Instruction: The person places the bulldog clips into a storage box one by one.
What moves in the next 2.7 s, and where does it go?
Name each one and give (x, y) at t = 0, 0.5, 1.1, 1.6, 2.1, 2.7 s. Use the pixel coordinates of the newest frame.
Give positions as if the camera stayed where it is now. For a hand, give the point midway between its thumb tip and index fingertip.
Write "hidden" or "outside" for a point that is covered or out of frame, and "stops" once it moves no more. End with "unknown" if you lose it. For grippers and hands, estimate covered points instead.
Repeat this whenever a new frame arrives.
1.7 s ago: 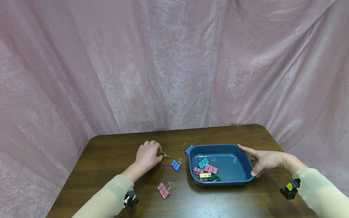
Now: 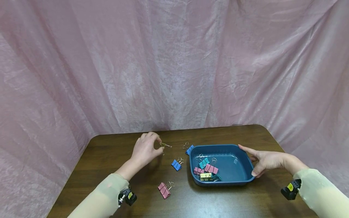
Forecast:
yellow bulldog clip: (162, 145) (165, 144) (170, 143) (175, 142) (178, 143) (186, 143)
left hand: (160, 145) (164, 144) (169, 144) (173, 143) (176, 143) (183, 143)

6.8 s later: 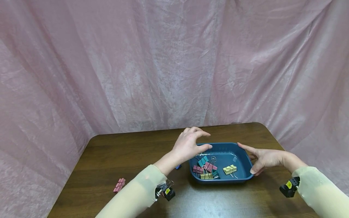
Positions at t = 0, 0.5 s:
left hand: (209, 141) (200, 137)

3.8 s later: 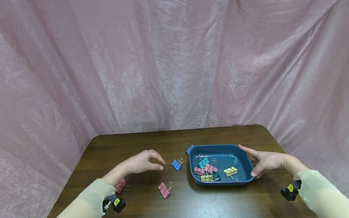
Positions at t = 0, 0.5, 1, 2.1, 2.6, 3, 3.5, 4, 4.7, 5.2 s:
pink bulldog clip: (164, 190) (164, 190) (164, 190) (165, 191) (164, 192) (163, 188) (162, 184) (162, 181) (160, 175) (160, 171)
left hand: (163, 166) (165, 174) (166, 178) (167, 182) (165, 182) (164, 179) (164, 175) (163, 171) (160, 166) (160, 162)

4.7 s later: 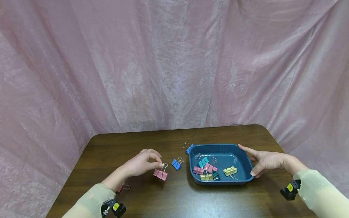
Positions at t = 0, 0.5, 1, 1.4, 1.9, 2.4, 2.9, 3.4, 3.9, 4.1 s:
pink bulldog clip: (160, 174) (160, 170) (161, 166) (162, 163) (166, 159) (169, 156) (175, 153) (181, 151) (189, 151) (192, 151)
left hand: (160, 166) (160, 161) (160, 157) (161, 154) (164, 151) (168, 148) (173, 145) (179, 143) (187, 143) (190, 143)

